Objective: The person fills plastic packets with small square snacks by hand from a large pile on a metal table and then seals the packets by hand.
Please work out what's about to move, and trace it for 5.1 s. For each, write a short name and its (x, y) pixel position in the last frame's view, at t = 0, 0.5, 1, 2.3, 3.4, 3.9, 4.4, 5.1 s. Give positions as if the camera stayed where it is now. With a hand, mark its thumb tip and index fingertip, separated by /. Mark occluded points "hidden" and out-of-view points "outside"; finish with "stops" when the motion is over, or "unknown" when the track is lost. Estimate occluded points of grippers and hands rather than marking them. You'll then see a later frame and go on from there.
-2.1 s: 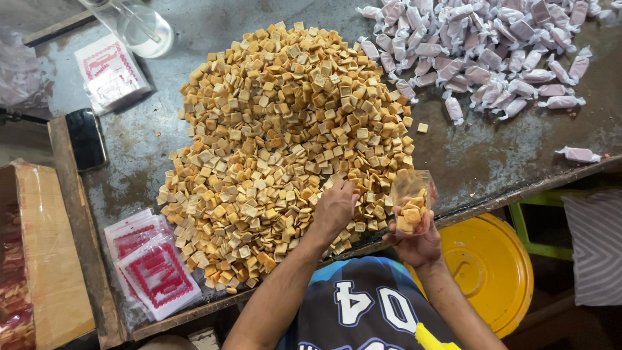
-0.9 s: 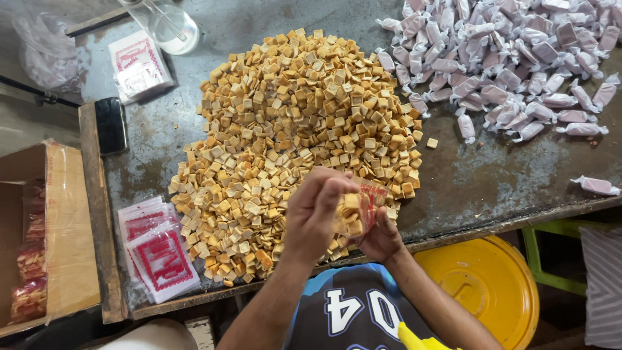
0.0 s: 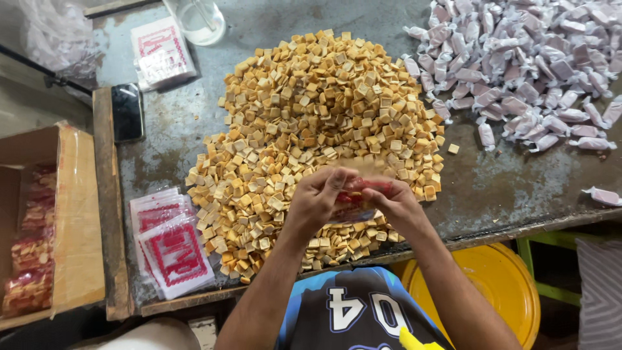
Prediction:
clear red-printed snack packet: (356, 194) (374, 196) (408, 207) (351, 214) (379, 205) (378, 206) (362, 212) (360, 206)
left hand: (340, 169)/(354, 172) (368, 185)/(373, 189) (388, 189)/(393, 177) (331, 209)/(344, 196) (365, 205)/(364, 199) (367, 215)/(360, 200) (339, 211)/(341, 199) (332, 206)/(339, 192)
right hand: (365, 197)/(355, 184) (406, 199)/(387, 185) (428, 194)/(402, 185) (366, 229)/(363, 205) (380, 223)/(380, 206) (383, 220)/(381, 207) (366, 222)/(364, 215) (358, 214)/(361, 207)

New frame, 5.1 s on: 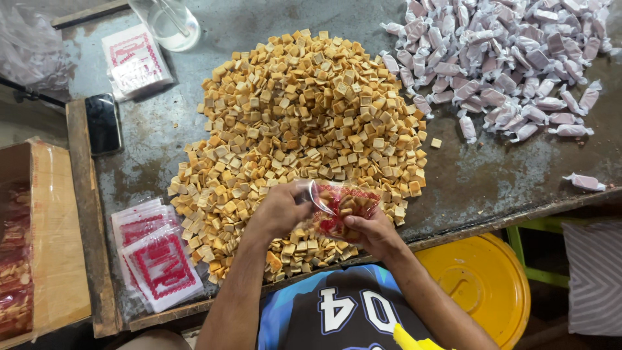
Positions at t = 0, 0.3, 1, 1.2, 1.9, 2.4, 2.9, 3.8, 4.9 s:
clear red-printed snack packet: (342, 209) (339, 207) (340, 182) (323, 187) (347, 193) (348, 204) (339, 211) (259, 241) (59, 231)
left hand: (314, 211)/(321, 196) (316, 211)/(325, 197) (328, 175)/(337, 179) (311, 168)/(326, 181) (334, 187)/(334, 197) (331, 201)/(329, 215) (319, 203)/(315, 220) (257, 225)/(260, 222) (50, 212)/(63, 213)
right hand: (340, 218)/(343, 210) (343, 216)/(339, 203) (373, 196)/(344, 177) (385, 202)/(362, 168) (368, 186)/(360, 190) (374, 193)/(367, 184) (367, 206)/(358, 199) (263, 217)/(266, 214) (316, 235)/(317, 237)

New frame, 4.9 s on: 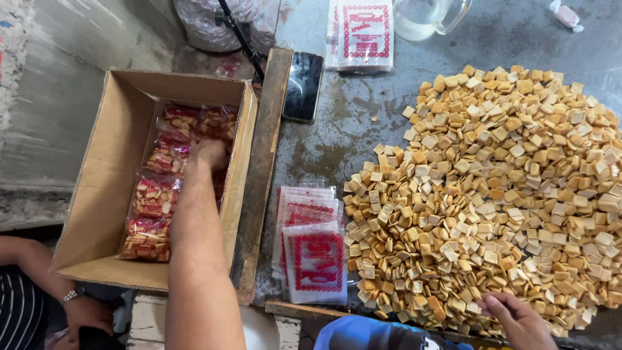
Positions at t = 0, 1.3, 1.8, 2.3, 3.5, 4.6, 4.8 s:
clear red-printed snack packet: (316, 262) (462, 286) (516, 302) (528, 300) (611, 332) (566, 306) outside
clear red-printed empty packet: hidden (447, 278) (486, 280) (319, 252) stops
left hand: (218, 154)/(222, 157) (457, 262)/(464, 259) (476, 266)/(473, 260) (347, 247)/(345, 238) (589, 332)/(577, 305) (545, 317)/(557, 288) (605, 337)/(610, 336)
right hand: (491, 301)/(481, 298) (486, 329)/(489, 279) (532, 301)/(527, 307) (569, 310)/(559, 304) (597, 337)/outside (561, 322)/(570, 326) outside/(615, 289)

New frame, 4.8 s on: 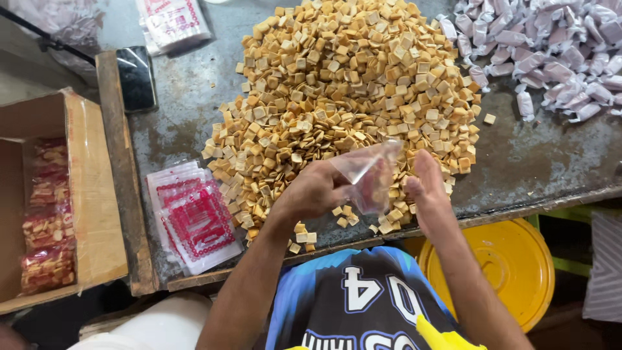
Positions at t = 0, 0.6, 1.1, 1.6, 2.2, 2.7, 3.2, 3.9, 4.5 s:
clear red-printed snack packet: (369, 178) (404, 180) (413, 180) (407, 187) (409, 191) (416, 192) (433, 194) (425, 200) (427, 189)
handful of square snacks: hidden hidden (309, 196) (323, 194) (330, 212) (324, 210) (326, 213) (358, 202) (412, 189)
left hand: (364, 188)/(368, 187) (359, 184)/(364, 168) (306, 185)/(309, 182) (322, 189)/(325, 189) (345, 213)/(341, 212) (335, 208)/(328, 202) (330, 203)/(337, 196) (376, 206)/(368, 203) (419, 194)/(424, 179)
right hand: (408, 175)/(410, 152) (425, 177)/(421, 178) (440, 180)/(431, 183) (430, 190)/(420, 184) (431, 190)/(420, 182) (439, 189)/(426, 180) (457, 190)/(441, 180) (451, 204)/(443, 199) (436, 191)/(435, 192)

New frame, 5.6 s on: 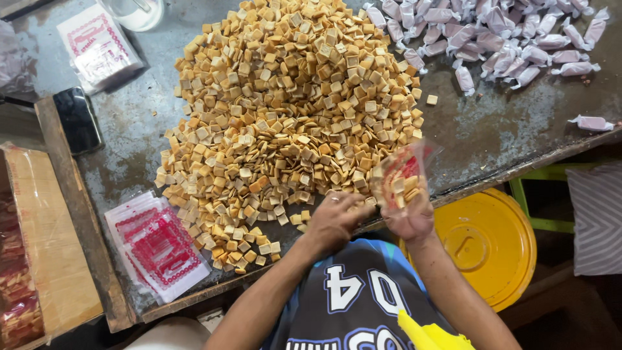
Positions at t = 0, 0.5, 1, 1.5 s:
clear red-printed snack packet: (404, 179) (427, 164) (389, 183) (378, 194)
left hand: (362, 215)/(362, 205) (315, 189)/(316, 177) (381, 204)/(386, 186) (360, 218)/(372, 175)
right hand: (425, 186)/(407, 159) (460, 165)/(429, 150) (403, 184)/(390, 157) (386, 187)/(367, 166)

